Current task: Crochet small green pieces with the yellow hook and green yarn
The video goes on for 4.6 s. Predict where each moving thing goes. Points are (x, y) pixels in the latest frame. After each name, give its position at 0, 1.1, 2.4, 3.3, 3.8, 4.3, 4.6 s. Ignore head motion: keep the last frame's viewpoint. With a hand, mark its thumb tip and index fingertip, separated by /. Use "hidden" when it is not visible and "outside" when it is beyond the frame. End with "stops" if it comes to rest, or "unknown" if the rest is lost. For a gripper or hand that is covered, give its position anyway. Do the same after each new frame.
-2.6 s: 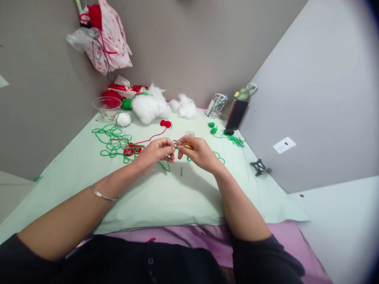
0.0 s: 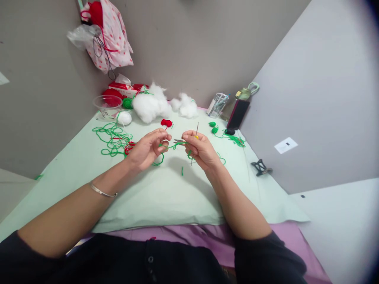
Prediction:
yellow crochet hook: (197, 137) (196, 139) (196, 139) (199, 138) (205, 136) (203, 136) (208, 133)
green yarn: (176, 145) (179, 142) (180, 143) (177, 133) (173, 135) (176, 134) (180, 130)
left hand: (170, 134)/(165, 139) (178, 141)/(174, 148) (179, 147)/(175, 151) (162, 122)/(162, 128) (158, 127)/(159, 131) (160, 138)/(156, 143) (156, 138)/(157, 134)
right hand: (181, 135)/(184, 139) (181, 141)/(180, 140) (183, 140)/(185, 141) (183, 138)/(184, 141) (188, 135)/(189, 139) (190, 138)/(191, 139) (195, 134)/(196, 137)

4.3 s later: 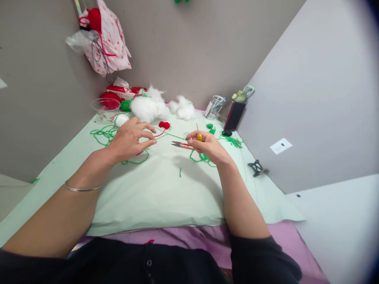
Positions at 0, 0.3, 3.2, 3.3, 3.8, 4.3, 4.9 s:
yellow crochet hook: (200, 137) (204, 135) (220, 147) (216, 146) (209, 141) (196, 148) (234, 147)
green yarn: (173, 136) (178, 132) (174, 148) (176, 157) (184, 159) (179, 158) (181, 162)
left hand: (157, 140)/(154, 145) (154, 140)/(155, 136) (139, 122)/(137, 119) (156, 127)/(155, 124) (192, 143)/(187, 147) (183, 135)/(178, 140) (166, 139)/(163, 147)
right hand: (187, 140)/(188, 141) (192, 136)/(193, 139) (208, 151)/(207, 156) (204, 149)/(203, 156) (196, 140)/(195, 141) (183, 151)/(184, 152) (228, 132)/(229, 136)

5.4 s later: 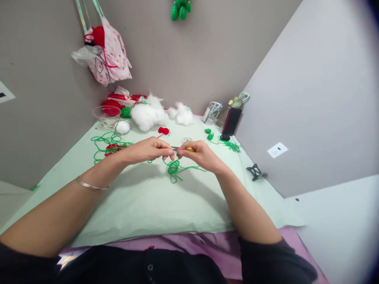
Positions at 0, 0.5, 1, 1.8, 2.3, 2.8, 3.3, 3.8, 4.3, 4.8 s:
yellow crochet hook: (190, 149) (203, 149) (242, 143) (212, 145) (224, 154) (212, 177) (220, 199) (210, 191) (197, 190) (201, 191)
green yarn: (174, 167) (176, 172) (175, 175) (170, 167) (171, 168) (191, 177) (190, 185) (180, 186) (181, 176) (185, 174)
left hand: (175, 152)/(169, 162) (180, 164)/(179, 171) (178, 170)/(175, 177) (163, 152)/(166, 147) (183, 145)/(182, 149) (191, 177)/(190, 189) (178, 173)/(180, 176) (185, 186)/(186, 188) (188, 183)/(189, 194) (190, 180)/(190, 183)
right hand: (176, 153)/(176, 158) (193, 150)/(191, 148) (230, 133)/(230, 141) (203, 145)/(199, 147) (203, 150)/(198, 151) (194, 171)/(188, 171) (195, 194)/(193, 190) (194, 183)/(194, 185) (180, 188)/(178, 187) (183, 185)/(181, 194)

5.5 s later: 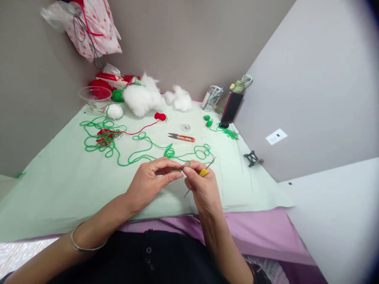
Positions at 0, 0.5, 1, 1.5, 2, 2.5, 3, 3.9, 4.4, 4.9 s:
yellow crochet hook: (203, 173) (201, 171) (197, 173) (213, 170) (213, 177) (229, 183) (208, 198) (213, 171) (217, 172) (222, 173)
green yarn: (186, 164) (185, 163) (180, 165) (183, 171) (182, 172) (178, 166) (181, 168) (186, 175) (190, 174) (193, 173)
left hand: (185, 174)/(184, 170) (186, 173)/(182, 171) (180, 164)/(176, 167) (185, 170)/(180, 173) (183, 170)/(180, 173) (178, 163)/(174, 169) (183, 168)/(175, 176) (187, 174)/(185, 182) (176, 149)/(187, 156) (188, 169)/(198, 161)
right hand: (183, 167)/(184, 170) (183, 163)/(184, 168) (197, 155)/(188, 157) (233, 154)/(213, 155) (230, 172)/(210, 165) (210, 174)/(205, 171) (193, 183)/(185, 175) (200, 170)/(194, 169) (202, 170)/(196, 167) (208, 169)/(200, 168)

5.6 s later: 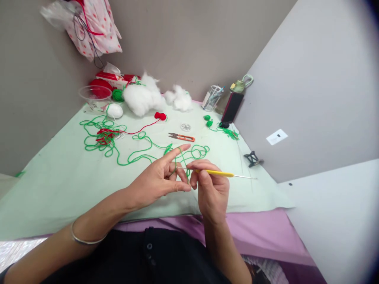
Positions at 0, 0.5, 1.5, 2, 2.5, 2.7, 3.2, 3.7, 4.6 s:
yellow crochet hook: (218, 174) (215, 177) (219, 171) (202, 199) (227, 171) (229, 168) (225, 169) (224, 186) (219, 173)
green yarn: (185, 167) (179, 161) (186, 167) (181, 162) (183, 166) (183, 168) stops
left hand: (196, 187)/(188, 144) (191, 168)/(187, 147) (193, 170)/(193, 150) (190, 169)/(188, 148) (191, 169)/(190, 154) (187, 166)/(189, 155) (192, 170)/(190, 150) (190, 167)/(191, 158) (192, 172)/(193, 158)
right hand: (200, 170)/(191, 167) (194, 171)/(187, 167) (199, 164)/(194, 161) (189, 180)/(181, 172) (209, 167)/(201, 164) (215, 166)/(206, 166) (210, 166)/(200, 166) (202, 176)/(195, 168) (203, 169)/(194, 168)

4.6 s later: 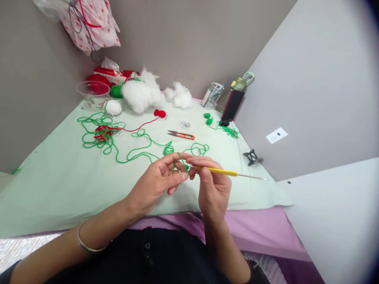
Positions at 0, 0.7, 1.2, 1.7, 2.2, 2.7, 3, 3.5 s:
yellow crochet hook: (220, 171) (221, 169) (218, 195) (222, 173) (223, 169) (204, 199) (229, 170) (222, 177)
left hand: (192, 170)/(194, 155) (189, 165)/(192, 152) (188, 165)/(186, 148) (192, 167)/(192, 153) (187, 165)/(190, 153) (189, 163)/(188, 148) (189, 163)/(191, 153) (187, 163)/(190, 156)
right hand: (204, 167)/(195, 165) (206, 164)/(198, 162) (194, 177)/(187, 169) (202, 166)/(193, 162) (207, 164)/(199, 162) (189, 179)/(181, 170) (212, 166)/(202, 163) (201, 168)/(193, 161)

